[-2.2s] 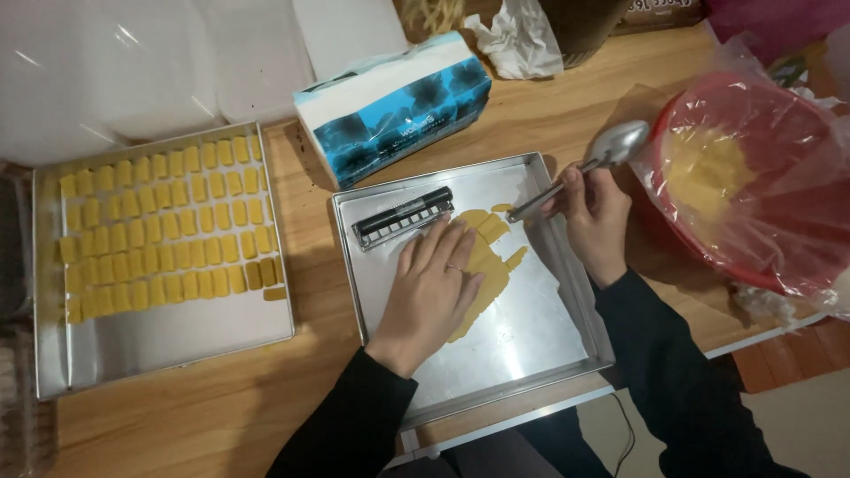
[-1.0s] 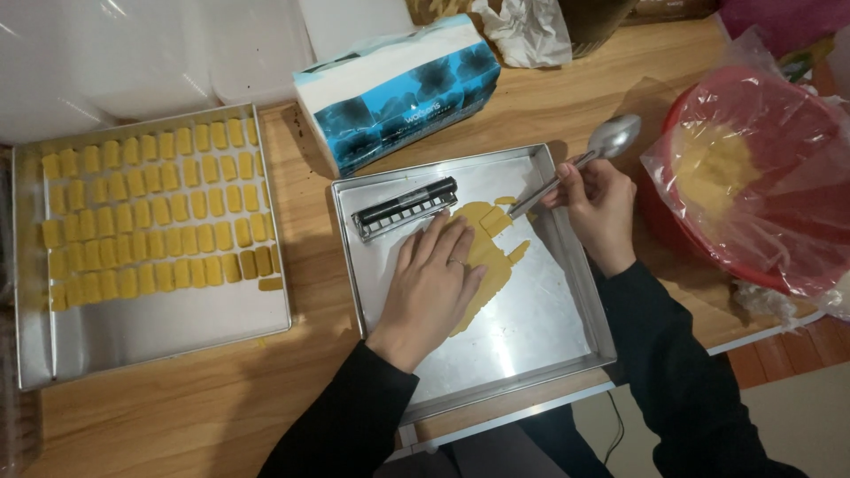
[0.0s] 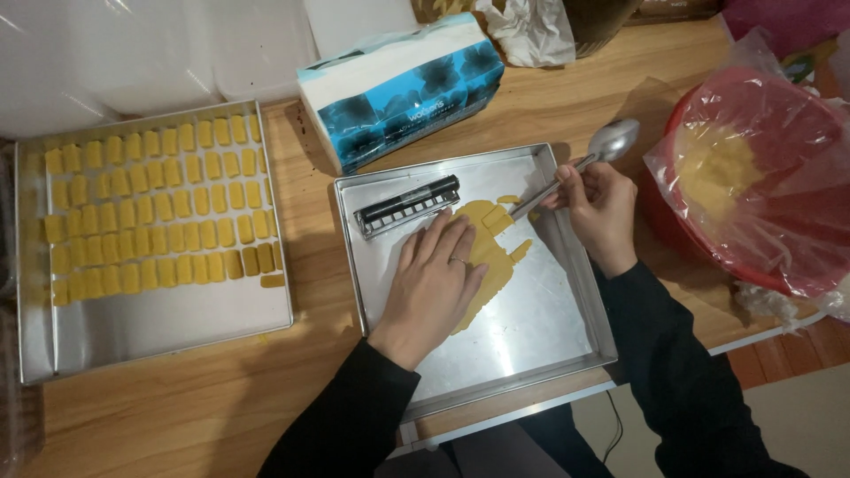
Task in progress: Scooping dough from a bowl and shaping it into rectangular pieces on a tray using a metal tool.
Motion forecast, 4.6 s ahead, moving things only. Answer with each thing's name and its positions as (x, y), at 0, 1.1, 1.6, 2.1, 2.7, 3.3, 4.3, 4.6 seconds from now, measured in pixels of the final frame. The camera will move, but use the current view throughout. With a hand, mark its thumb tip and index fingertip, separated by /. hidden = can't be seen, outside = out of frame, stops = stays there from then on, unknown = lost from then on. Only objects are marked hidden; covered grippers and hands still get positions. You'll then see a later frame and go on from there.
right hand: (564, 165)/(561, 173) (562, 169)/(559, 175) (560, 169)/(556, 176) (557, 171)/(556, 176) (547, 171)/(557, 188) (553, 171)/(553, 179) (548, 177)/(546, 183) (548, 177)/(546, 183)

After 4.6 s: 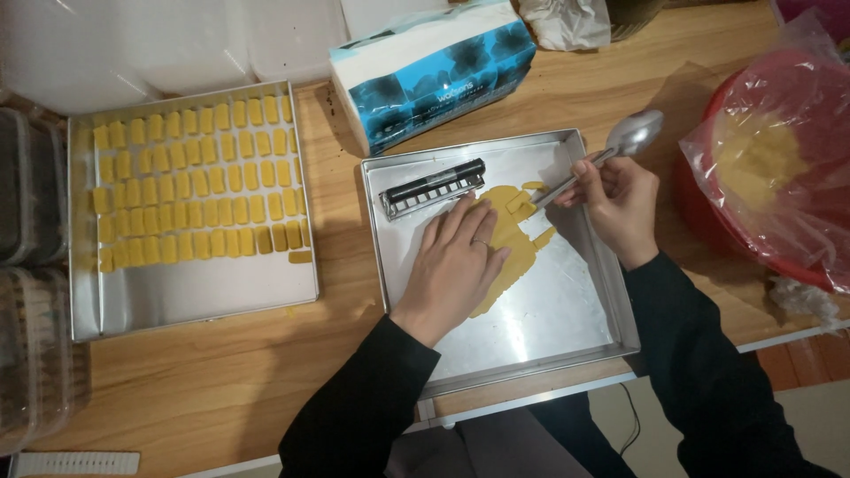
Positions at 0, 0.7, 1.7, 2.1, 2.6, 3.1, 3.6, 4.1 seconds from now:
metal spoon: (599, 158) (599, 160) (596, 159) (598, 158) (566, 188) (566, 189) (569, 185) (566, 193)
small rectangular yellow dough piece: (522, 206) (521, 207) (523, 207) (522, 207) (491, 230) (491, 228) (494, 229) (486, 226)
left hand: (508, 251)/(494, 215) (508, 251)/(493, 216) (508, 250)/(496, 215) (509, 246)/(495, 205) (502, 240)/(496, 212) (497, 240)/(495, 208) (500, 241)/(498, 212) (496, 230)/(487, 201)
right hand: (578, 164)/(575, 169) (575, 166)/(574, 175) (575, 163)/(572, 173) (579, 159)/(577, 169) (563, 183)/(541, 190) (562, 187)/(538, 185) (569, 177)/(543, 181) (564, 194)/(559, 186)

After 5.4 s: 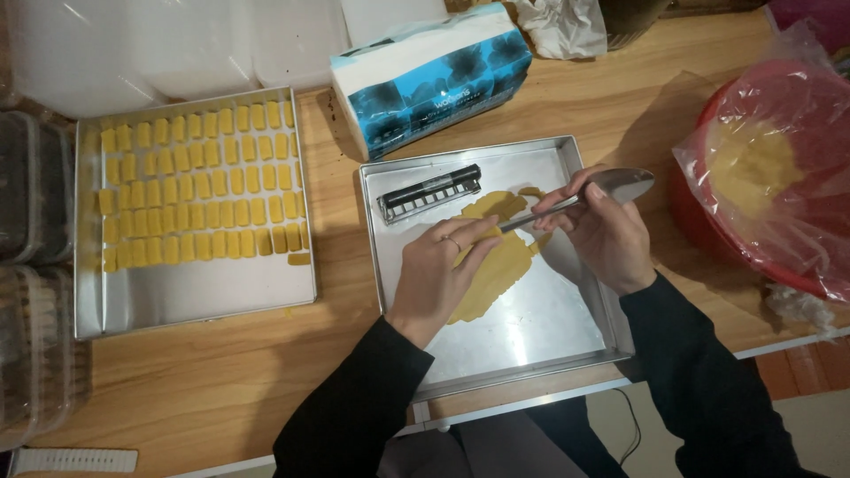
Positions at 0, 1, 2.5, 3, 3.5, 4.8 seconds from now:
left hand: (497, 241)/(496, 214) (497, 243)/(489, 210) (493, 229)/(498, 197) (505, 243)/(511, 219) (510, 251)/(515, 223) (481, 228)/(483, 194)

